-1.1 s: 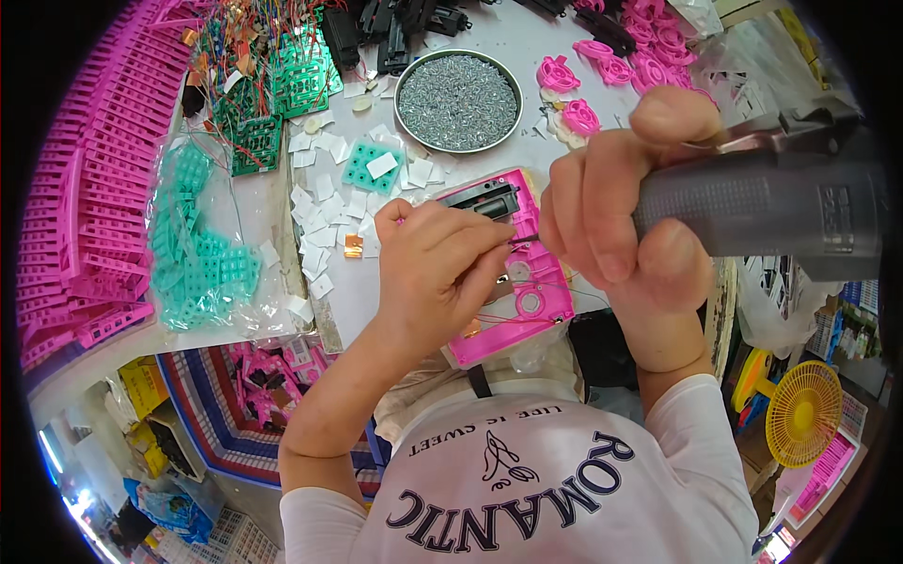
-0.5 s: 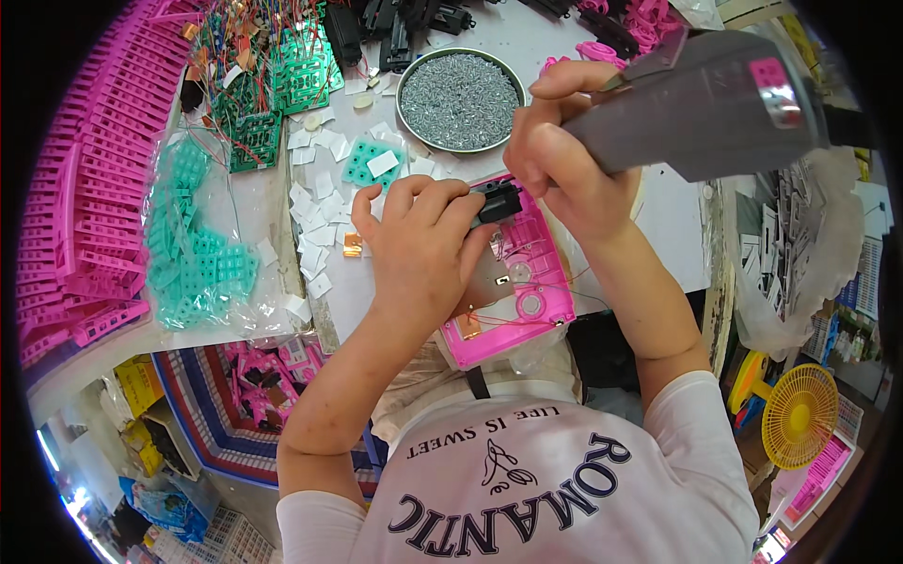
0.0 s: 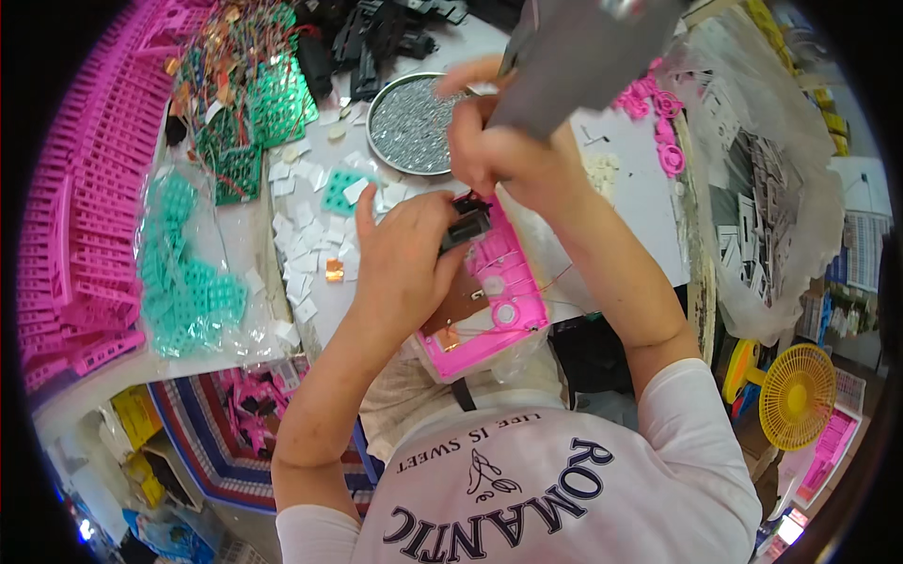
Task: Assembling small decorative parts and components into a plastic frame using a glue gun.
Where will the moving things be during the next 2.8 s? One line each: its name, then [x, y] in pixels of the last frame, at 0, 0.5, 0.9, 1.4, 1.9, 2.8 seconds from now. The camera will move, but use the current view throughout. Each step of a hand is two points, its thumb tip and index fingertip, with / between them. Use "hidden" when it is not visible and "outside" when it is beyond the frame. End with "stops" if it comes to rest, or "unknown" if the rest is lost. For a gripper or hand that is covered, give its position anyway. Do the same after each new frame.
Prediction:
gray electric screwdriver: [576, 59] [599, 53] [616, 49] [634, 46] stops
pink plastic frame with circuit board and black part: [477, 289] [262, 465] hidden hidden hidden hidden
small pink decorative piece: hidden [570, 69] [513, 295] [495, 283] [493, 281] hidden
empty pink plastic frame: [68, 254] [68, 254] [68, 254] [68, 254] [68, 254] [379, 240]
left hand: [461, 243]/[452, 217] [235, 457]/[212, 414] [475, 337]/[461, 302] [500, 344]/[490, 303] [448, 363]/[467, 299] [399, 331]/[358, 286]
right hand: [457, 144]/[431, 93] [574, 70]/[571, 53] [536, 291]/[514, 281] [489, 267]/[509, 263] [500, 272]/[508, 261] [443, 400]/[418, 271]

